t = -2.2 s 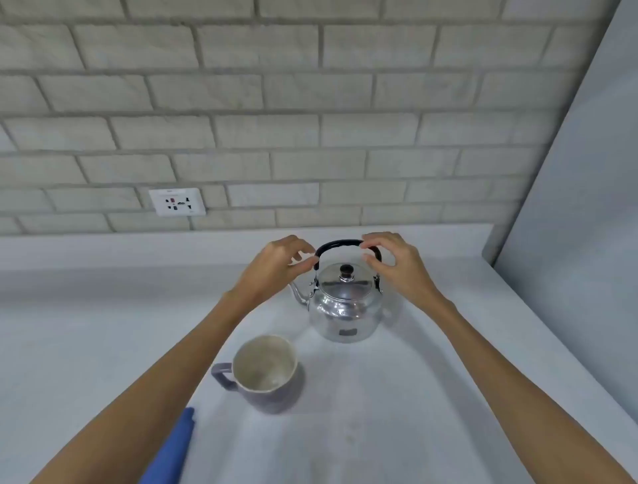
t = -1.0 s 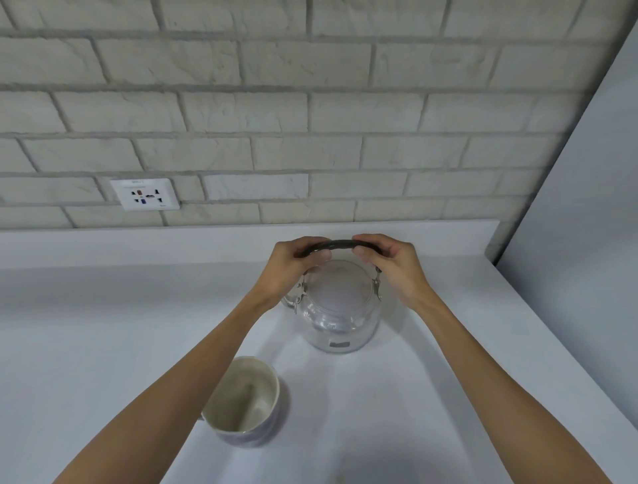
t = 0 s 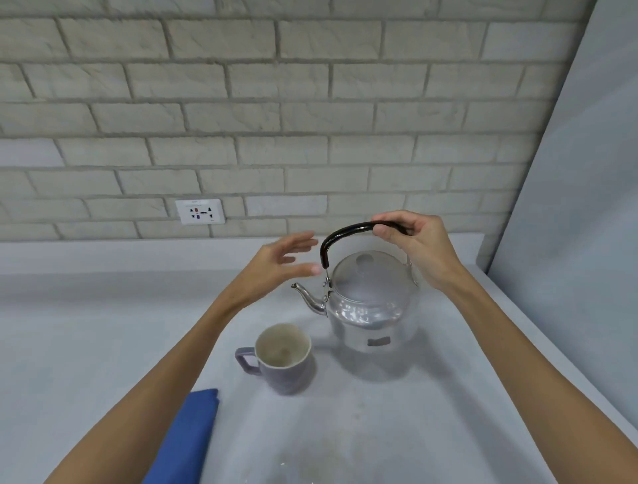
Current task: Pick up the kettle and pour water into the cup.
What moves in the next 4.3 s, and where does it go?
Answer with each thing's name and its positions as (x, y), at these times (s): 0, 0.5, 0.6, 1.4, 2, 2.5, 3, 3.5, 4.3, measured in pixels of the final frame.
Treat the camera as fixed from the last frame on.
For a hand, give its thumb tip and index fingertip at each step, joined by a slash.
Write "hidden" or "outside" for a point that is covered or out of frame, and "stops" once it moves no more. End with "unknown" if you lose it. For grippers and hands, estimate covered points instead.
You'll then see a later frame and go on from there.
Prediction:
silver kettle with black handle: (372, 302) (375, 322) (376, 322) (392, 325) (396, 318) (400, 310) (402, 307) (406, 302) (394, 321)
left hand: (322, 271)/(317, 235) (288, 375)/(284, 310) (289, 374)/(286, 315) (292, 372)/(287, 318) (292, 371)/(287, 318) (293, 372)/(287, 318) (293, 372)/(287, 318) (294, 372)/(287, 318) (294, 371)/(283, 312)
right hand: (375, 231)/(373, 220) (361, 253)/(356, 243) (358, 256)/(354, 246) (358, 260)/(352, 250) (356, 254)/(350, 243) (354, 248)/(349, 239) (355, 246)/(350, 236) (353, 240)/(347, 232) (363, 250)/(356, 239)

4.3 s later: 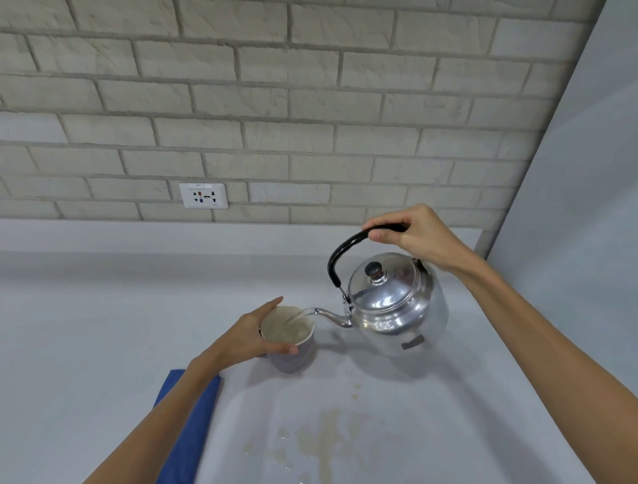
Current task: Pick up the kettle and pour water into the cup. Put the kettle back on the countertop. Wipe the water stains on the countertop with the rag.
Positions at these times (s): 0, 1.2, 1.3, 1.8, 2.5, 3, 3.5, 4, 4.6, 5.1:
silver kettle with black handle: (396, 304) (358, 293) (356, 293) (351, 294) stops
blue folded rag: (187, 431) (187, 431) (187, 431) (187, 431) (187, 431) (187, 431) (170, 446) (170, 453) (269, 455) (264, 463)
left hand: (297, 351)/(286, 295) (343, 244)/(347, 231) (341, 246)/(346, 233) (340, 248)/(347, 237) (325, 263)/(330, 249) (218, 357)/(229, 345) (187, 446)/(157, 412) (183, 453)/(166, 462) outside/(258, 464) (218, 426)/(214, 399)
right hand: (369, 236)/(362, 225) (372, 239)/(369, 228) (369, 241)/(366, 231) (366, 245)/(362, 235) (375, 252)/(370, 239) (287, 363)/(278, 375) (215, 387)/(229, 370) (198, 399)/(190, 376) (284, 403)/(268, 378) (241, 427)/(249, 388)

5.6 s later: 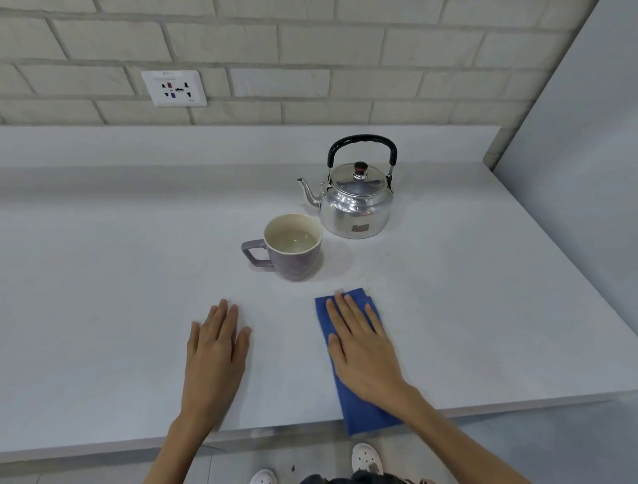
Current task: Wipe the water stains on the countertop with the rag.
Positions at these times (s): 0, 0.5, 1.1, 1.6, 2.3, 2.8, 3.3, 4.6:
blue folded rag: (360, 361) (335, 367) (403, 314) (358, 350) (409, 293) (375, 369) (386, 345) (260, 359)
left hand: (242, 330)/(232, 305) (244, 333)/(233, 305) (269, 344)/(253, 309) (273, 342)/(254, 311) (270, 345)/(254, 310) (268, 346)/(252, 313) (263, 344)/(250, 315) (237, 401)/(224, 386)
right hand: (333, 332)/(332, 296) (306, 341)/(304, 305) (384, 283)/(383, 257) (336, 319)/(328, 290) (390, 268)/(388, 244) (350, 346)/(339, 314) (360, 318)/(356, 287) (242, 303)/(246, 308)

